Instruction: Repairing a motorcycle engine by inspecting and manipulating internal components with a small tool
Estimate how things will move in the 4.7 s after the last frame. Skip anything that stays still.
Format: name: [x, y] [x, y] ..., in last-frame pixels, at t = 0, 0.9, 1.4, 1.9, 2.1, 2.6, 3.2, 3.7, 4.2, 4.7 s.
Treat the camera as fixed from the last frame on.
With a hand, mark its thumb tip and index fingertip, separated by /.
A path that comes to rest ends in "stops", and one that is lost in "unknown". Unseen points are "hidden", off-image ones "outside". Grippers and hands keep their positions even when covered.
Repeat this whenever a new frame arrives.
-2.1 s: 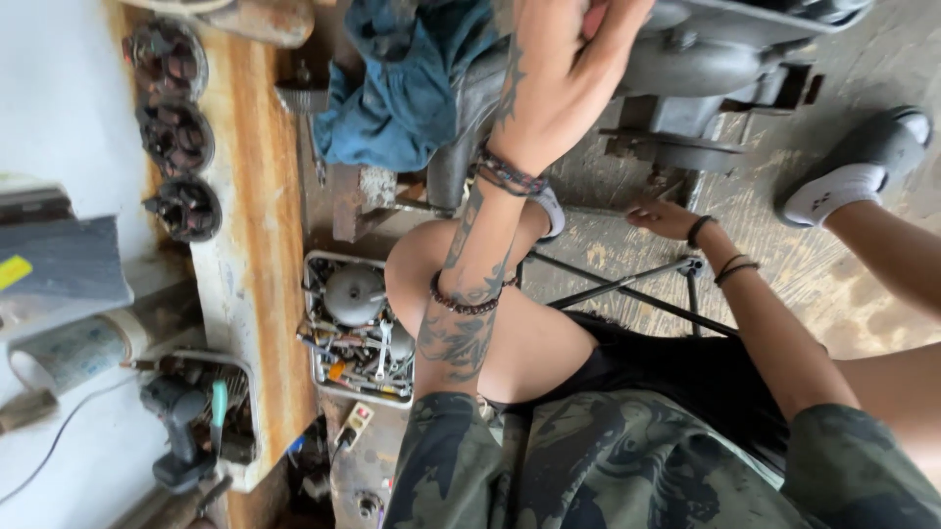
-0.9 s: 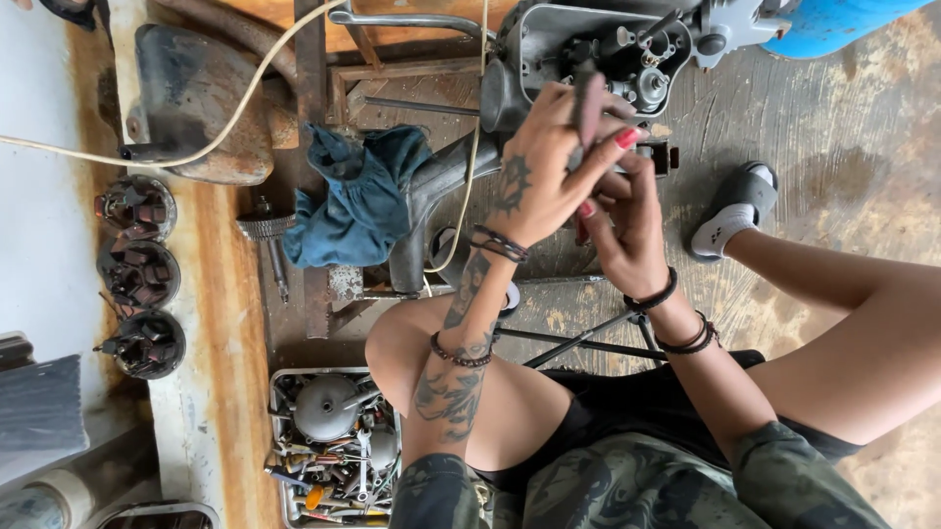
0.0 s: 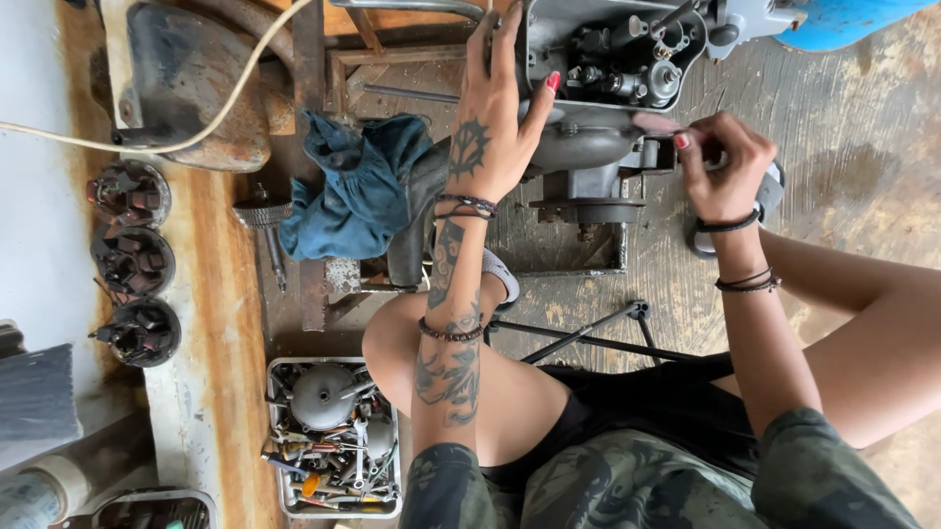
pink-handled small brush: [672, 131] [651, 129] [618, 129] [616, 135] [582, 139] [602, 159] [570, 129] [659, 37] [675, 101] [772, 106]
left hand: [551, 73]/[518, 10] [558, 76]/[517, 12] [559, 74]/[518, 10] [536, 64]/[512, 6] [479, 48]/[490, 2] [473, 47]/[501, 10] [445, 32]/[490, 4] [460, 34]/[484, 8] [489, 32]/[496, 8] [546, 37]/[532, 6]
right hand: [674, 134]/[681, 145] [654, 132]/[666, 140] [622, 133]/[644, 146] [623, 146]/[625, 150] [596, 154]/[597, 143] [609, 173]/[600, 173] [581, 157]/[582, 142] [666, 112]/[663, 78] [705, 115]/[673, 104] [798, 127]/[789, 109]

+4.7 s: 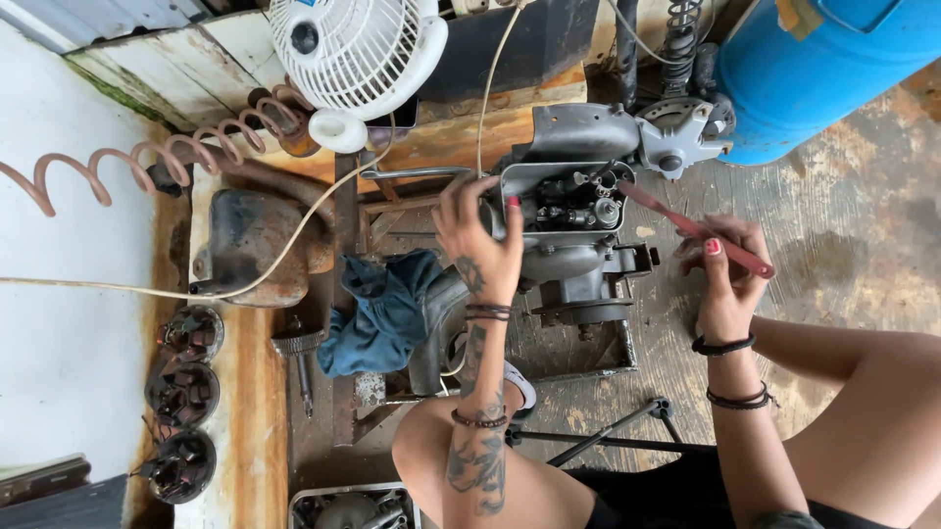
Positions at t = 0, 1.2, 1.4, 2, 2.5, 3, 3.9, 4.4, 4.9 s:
pink-handled small brush: [691, 226] [650, 251] [648, 255] [626, 254] [646, 253] [630, 256] [667, 245] [654, 194] [664, 181]
left hand: [515, 198]/[502, 180] [574, 224]/[562, 216] [575, 224]/[563, 216] [580, 225]/[567, 214] [580, 219]/[565, 212] [627, 231]/[602, 199] [495, 174]/[487, 157] [249, 361]/[293, 377] [562, 233]/[518, 169]
right hand: [714, 240]/[706, 227] [658, 289]/[654, 283] [657, 278]/[655, 259] [630, 268]/[632, 233] [644, 266]/[648, 245] [630, 275]/[636, 260] [671, 261]/[667, 251] [670, 202]/[657, 189] [675, 191]/[676, 187]

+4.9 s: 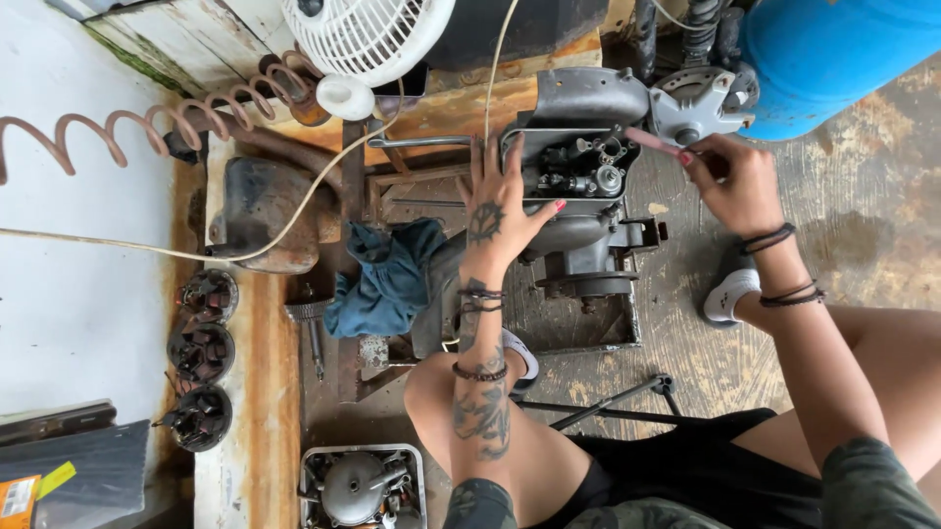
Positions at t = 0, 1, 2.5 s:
pink-handled small brush: [672, 150] [666, 174] [673, 136]
left hand: [564, 202]/[521, 136] [591, 160]/[602, 107] [606, 141]/[606, 132]
right hand: [683, 161]/[684, 156] [685, 187]/[678, 170] [693, 156]/[687, 141]

